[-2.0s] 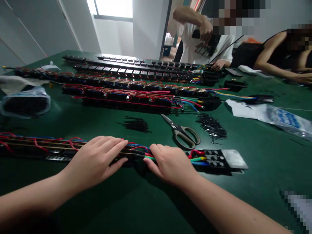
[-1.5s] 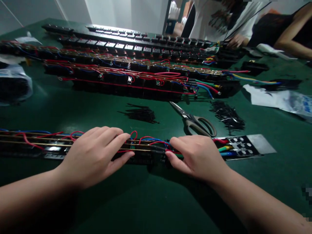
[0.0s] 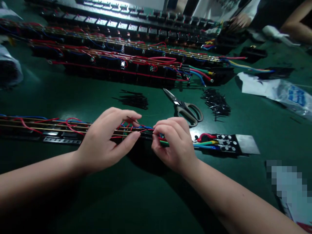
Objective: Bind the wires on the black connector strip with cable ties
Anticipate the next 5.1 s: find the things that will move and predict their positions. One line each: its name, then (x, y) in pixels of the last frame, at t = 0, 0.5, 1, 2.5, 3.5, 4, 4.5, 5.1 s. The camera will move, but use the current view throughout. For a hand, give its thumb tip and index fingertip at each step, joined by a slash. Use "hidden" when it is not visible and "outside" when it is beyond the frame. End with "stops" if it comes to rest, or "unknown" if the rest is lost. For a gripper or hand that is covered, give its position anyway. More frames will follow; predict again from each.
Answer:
black cable tie: (147, 131) (144, 132) (149, 133) (150, 135) (161, 143) (161, 146) (154, 139) (156, 118)
left hand: (136, 127)/(140, 117) (128, 131)/(133, 132) (135, 135)/(136, 138) (137, 136)/(139, 137) (137, 135)/(138, 126) (130, 136)/(131, 127) (138, 132)/(140, 133) (149, 116)/(147, 123)
right hand: (155, 132)/(154, 134) (157, 136)/(155, 139) (164, 132)/(162, 130) (159, 135)/(160, 134) (164, 147)/(168, 152) (163, 149)/(167, 155) (164, 143)/(167, 143) (165, 122)/(165, 120)

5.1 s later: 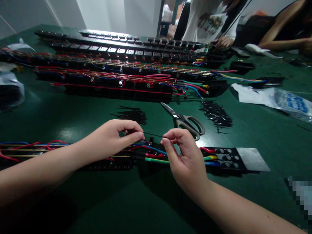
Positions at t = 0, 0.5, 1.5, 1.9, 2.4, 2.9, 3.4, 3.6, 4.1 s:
black cable tie: (153, 135) (153, 134) (153, 138) (154, 137) (153, 147) (147, 164) (145, 158) (144, 154) (144, 152)
left hand: (145, 133)/(143, 141) (142, 130)/(143, 133) (143, 134)/(141, 138) (144, 135)/(143, 139) (144, 144)/(139, 147) (143, 144)/(140, 147) (143, 144)/(141, 147) (144, 144)/(141, 148) (146, 145)/(141, 148)
right hand: (163, 139)/(162, 137) (162, 137)/(161, 138) (162, 138)/(160, 139) (163, 138)/(163, 139) (163, 148)/(164, 149) (150, 172)/(151, 180) (147, 166)/(148, 169) (149, 162)/(146, 163) (148, 161)/(146, 160)

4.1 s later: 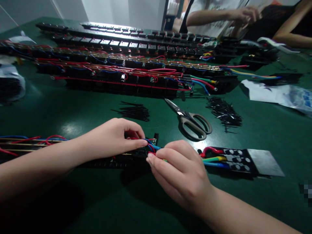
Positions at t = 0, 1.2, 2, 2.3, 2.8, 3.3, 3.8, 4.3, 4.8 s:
black cable tie: (147, 151) (149, 143) (148, 139) (149, 139) (151, 140) (152, 139) (151, 140) (150, 133) (147, 137)
left hand: (149, 143)/(144, 146) (145, 135)/(147, 140) (146, 138)/(147, 141) (145, 138)/(148, 142) (143, 137)/(149, 142) (147, 136)/(152, 141) (145, 137)/(150, 141) (147, 138)/(146, 141) (147, 135)/(145, 137)
right hand: (151, 160)/(149, 159) (156, 147)/(151, 149) (151, 140)/(149, 142) (149, 140)/(148, 143) (153, 140)/(151, 143) (152, 138)/(153, 139) (156, 136)/(153, 142) (155, 133)/(155, 130) (159, 139)/(150, 143)

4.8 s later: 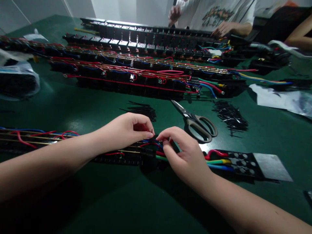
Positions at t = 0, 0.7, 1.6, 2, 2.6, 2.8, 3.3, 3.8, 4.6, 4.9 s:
left hand: (155, 135)/(152, 137) (155, 133)/(152, 135) (149, 140)/(149, 138) (149, 139)/(143, 134) (149, 139)/(147, 138) (149, 140)/(148, 139) (152, 137)/(149, 140) (154, 133)/(152, 135) (152, 131)/(150, 132) (155, 127)/(152, 121)
right hand: (166, 140)/(158, 143) (166, 142)/(158, 145) (159, 146)/(153, 149) (158, 149)/(153, 154) (159, 146)/(154, 152) (158, 147)/(154, 152) (163, 140)/(154, 138) (159, 143)/(150, 142) (158, 144)/(150, 144) (159, 144)/(151, 145)

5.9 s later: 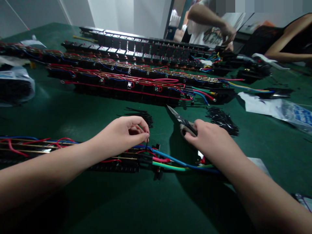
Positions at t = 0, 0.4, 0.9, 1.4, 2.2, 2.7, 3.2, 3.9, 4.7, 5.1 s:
scissors with gray-black handles: (187, 126) (188, 127) (187, 144) (189, 160) (172, 157) (171, 156) (184, 132) (167, 123) (173, 125) (173, 125)
left hand: (151, 136)/(148, 136) (150, 134)/(146, 135) (146, 131)/(145, 135) (145, 131)/(144, 133) (147, 129)/(144, 132) (147, 129)/(145, 133) (143, 121)/(141, 124) (143, 130)/(139, 130) (140, 130)/(137, 128) (138, 132)/(138, 133)
right hand: (186, 131)/(193, 133) (189, 135)/(194, 136) (186, 163)/(193, 153) (195, 181)/(199, 165) (175, 180)/(182, 165) (178, 171)/(182, 163) (190, 139)/(197, 140) (167, 134)/(166, 128) (152, 160)/(150, 148) (154, 161)/(150, 147)

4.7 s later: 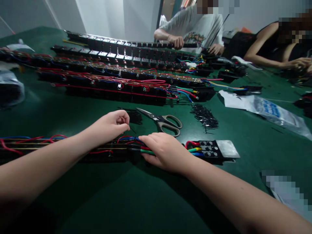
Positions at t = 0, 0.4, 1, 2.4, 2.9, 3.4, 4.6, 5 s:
black connector strip with wires: (120, 150) (120, 150) (120, 150) (120, 146) (128, 147) (132, 148) (144, 148) (144, 145)
left hand: (130, 126)/(127, 125) (128, 128)/(128, 130) (128, 126)/(135, 131) (113, 154)/(111, 146) (123, 152)/(122, 147) (115, 159)/(116, 146) (131, 155)/(127, 143) (132, 153)/(128, 142)
right hand: (142, 152)/(140, 142) (144, 154)/(140, 141) (146, 151)/(141, 140) (141, 151)/(138, 137) (140, 151)/(142, 135) (144, 148)/(141, 139) (141, 155)/(143, 147) (142, 153)/(143, 147)

